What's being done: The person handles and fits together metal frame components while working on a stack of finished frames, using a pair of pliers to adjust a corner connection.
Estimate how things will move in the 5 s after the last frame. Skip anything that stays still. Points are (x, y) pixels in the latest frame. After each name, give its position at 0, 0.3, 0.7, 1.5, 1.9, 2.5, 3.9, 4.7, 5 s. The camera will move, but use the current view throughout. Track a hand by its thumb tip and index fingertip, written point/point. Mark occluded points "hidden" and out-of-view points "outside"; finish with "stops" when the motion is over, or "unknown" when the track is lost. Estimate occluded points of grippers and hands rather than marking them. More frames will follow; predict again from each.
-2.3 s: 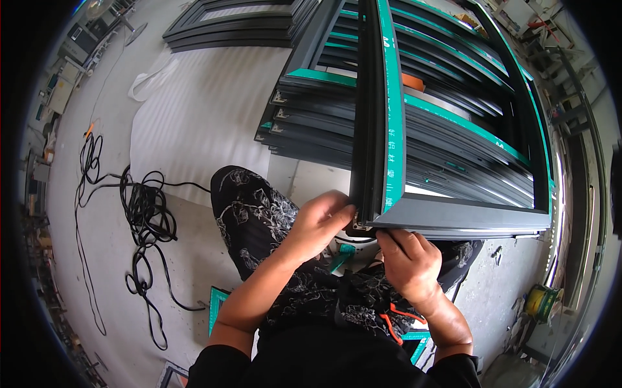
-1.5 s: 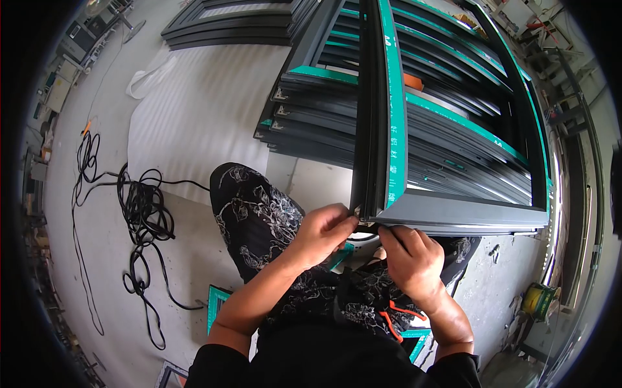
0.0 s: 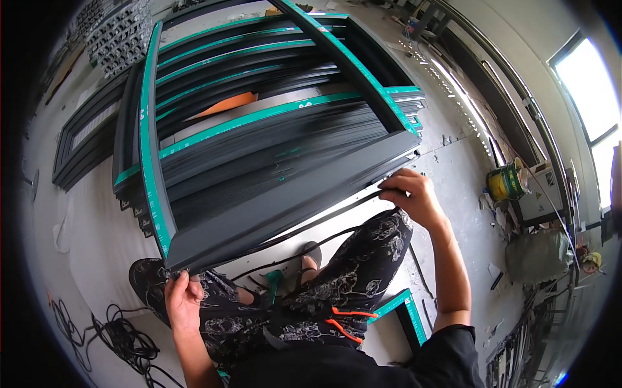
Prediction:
dark metal window frame with green tape: (296, 199) (304, 190) (308, 187) (295, 199) stops
black rubber seal strip: (301, 229) (304, 219) (304, 216) (354, 257) (262, 274) (238, 272) (292, 270) (286, 277) (287, 257)
orange-handled pliers: (347, 321) (347, 321) (347, 321) (347, 321) (347, 321) (338, 317) (316, 284) (312, 278) (377, 283)
left hand: (182, 272)/(188, 275) (176, 275)/(182, 276) (168, 277)/(175, 283) (345, 264)/(347, 246) (348, 280)/(352, 275) (315, 270)/(311, 270) (288, 278)/(283, 278) (287, 284)/(280, 281) (287, 262)/(287, 261)
right hand: (383, 198)/(385, 190) (382, 186)/(381, 177) (376, 189)/(375, 180) (368, 266)/(371, 258) (364, 277)/(361, 270) (339, 328)/(336, 312) (310, 302)/(308, 289) (312, 291)/(309, 270) (337, 299)/(345, 289)

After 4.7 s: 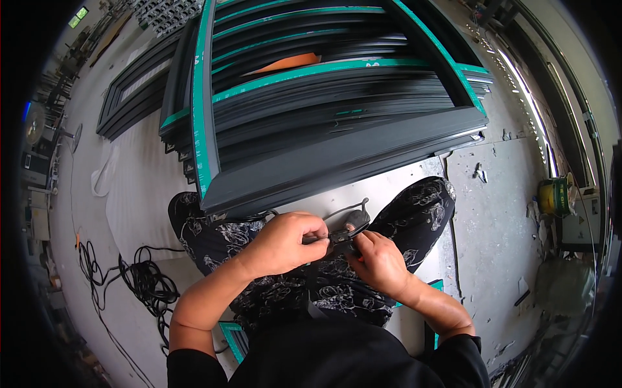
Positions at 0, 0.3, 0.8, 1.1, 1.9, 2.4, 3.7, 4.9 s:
dark metal window frame with green tape: (345, 155) (345, 155) (345, 155) (345, 155) (342, 157) (344, 153) (368, 148) (365, 148)
black rubber seal strip: (326, 237) (332, 214) (368, 196) (362, 198) (341, 205) (344, 192) (370, 179) (367, 176)
orange-handled pliers: (352, 244) (415, 264) (380, 291) stops
left hand: (325, 244)/(319, 241) (331, 220)/(330, 219) (434, 168)/(435, 170) (457, 177)/(454, 172) (273, 221)/(270, 205) (300, 209)/(304, 191) (310, 202)/(326, 185) (315, 206)/(323, 188)
right hand: (349, 257)/(350, 235) (371, 272)/(382, 264) (379, 265)/(390, 245) (409, 178)/(405, 183) (421, 168)/(425, 169) (430, 170)/(427, 170) (414, 158)/(403, 180) (422, 158)/(416, 165)

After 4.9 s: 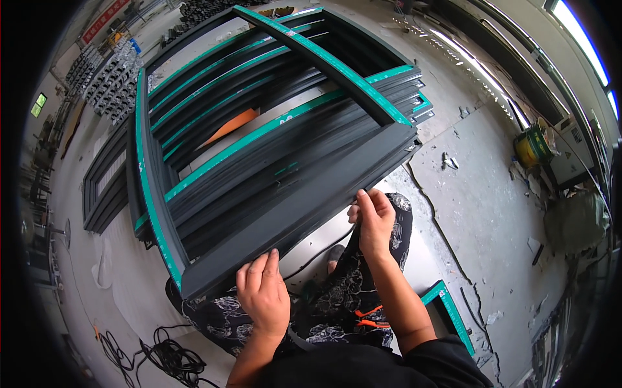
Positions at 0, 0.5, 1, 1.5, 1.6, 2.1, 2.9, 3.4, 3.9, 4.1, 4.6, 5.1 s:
dark metal window frame with green tape: (301, 204) (302, 204) (302, 206) (298, 211) (299, 212) (299, 214) (294, 216) (294, 217) (292, 219) stops
black rubber seal strip: (311, 229) (309, 231) (309, 230) (307, 234) (306, 235) (303, 238) (291, 245) (284, 250) stops
left hand: (273, 269)/(274, 253) (272, 265)/(272, 254) (275, 264)/(274, 252) (277, 265)/(278, 250) (278, 265)/(279, 250) (281, 263)/(280, 248) (260, 278)/(258, 269) (262, 277)/(258, 264) (263, 275)/(261, 263) (264, 275)/(261, 263) (248, 286)/(244, 275) (248, 283)/(244, 273)
right hand: (361, 191)/(358, 199) (354, 195)/(352, 207) (345, 201)/(343, 208) (336, 208)/(336, 213) (335, 210)/(334, 213) (320, 223)/(318, 224) (306, 233)/(306, 233) (295, 241)/(299, 236) (289, 246)/(290, 242) (284, 247)/(282, 243) (277, 254)/(276, 249) (266, 260)/(266, 259)

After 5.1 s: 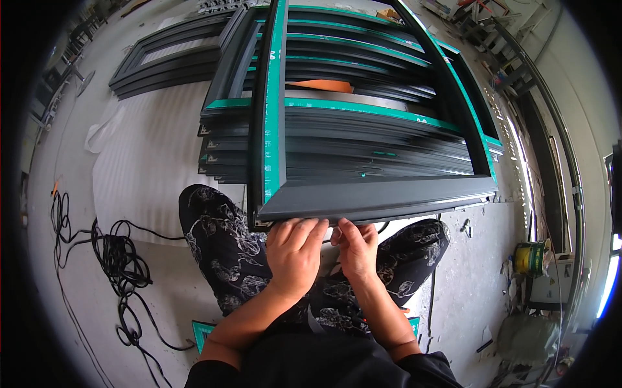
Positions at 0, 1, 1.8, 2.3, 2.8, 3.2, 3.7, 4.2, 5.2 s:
dark metal window frame with green tape: (381, 197) (379, 196) (374, 196) (373, 198) (385, 198) (389, 198) (393, 194) stops
left hand: (318, 233)/(324, 222) (305, 234)/(307, 224) (289, 230)/(290, 227) (288, 228)/(292, 227) (274, 225)/(283, 232) (261, 223)/(269, 234) (254, 222)/(263, 231) (254, 220)/(268, 228) (258, 219)/(275, 230)
right hand: (343, 220)/(341, 220) (331, 223)/(326, 221) (307, 223)/(300, 224) (301, 225)/(297, 225) (376, 215)/(379, 213) (443, 208)/(440, 211) (446, 206)/(440, 211) stops

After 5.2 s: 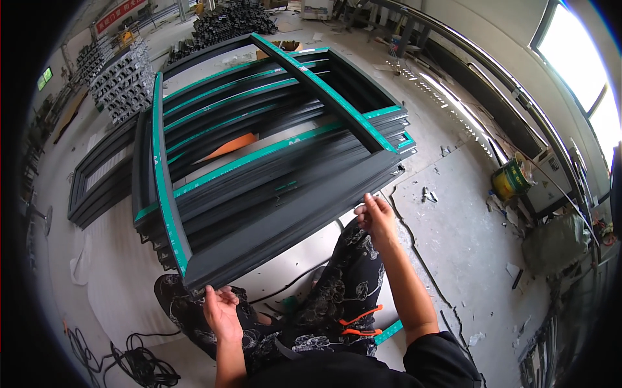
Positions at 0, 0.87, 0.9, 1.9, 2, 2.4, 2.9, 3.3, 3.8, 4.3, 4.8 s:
dark metal window frame with green tape: (296, 215) (298, 215) (300, 215) (302, 214) (301, 216) (303, 214) (298, 216) (286, 227) (279, 225) (267, 233) (283, 228)
left hand: (205, 288)/(223, 290) (253, 267)/(254, 267) (251, 266)/(255, 266) (253, 259)/(266, 265) (253, 261)/(264, 264) (255, 262)/(266, 265) (279, 261)/(277, 267) (296, 248)/(301, 251) (235, 277)/(248, 279) (180, 295)/(193, 291) (225, 265)/(235, 262)
right hand: (366, 195)/(363, 203) (407, 177)/(412, 167) (410, 175)/(415, 164) (401, 159)/(399, 155) (401, 160)/(399, 158) (414, 175)/(413, 176) (367, 203)/(363, 197) (355, 208)/(355, 210) (361, 198)/(356, 206) (281, 285)/(290, 284) (249, 251)/(248, 241)

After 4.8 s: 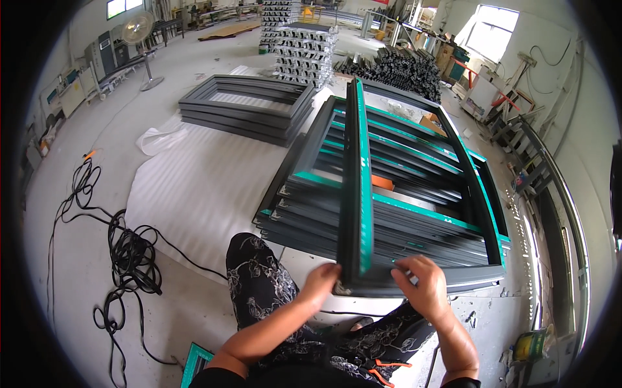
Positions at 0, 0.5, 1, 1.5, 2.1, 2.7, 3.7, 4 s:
dark metal window frame with green tape: (428, 274) (398, 205) (398, 207) (401, 219) (408, 240) (402, 222) outside outside
left hand: (338, 267)/(342, 270) (404, 301)/(404, 309) (376, 212)/(381, 224) (379, 210)/(382, 223) (426, 357)/(419, 364) (366, 209)/(375, 227) (510, 357)/(493, 378) outside
right hand: (397, 273)/(401, 266) (408, 251)/(424, 229) (408, 252)/(425, 230) (423, 287)/(438, 261) (422, 287)/(436, 262) (398, 234)/(409, 234) unknown

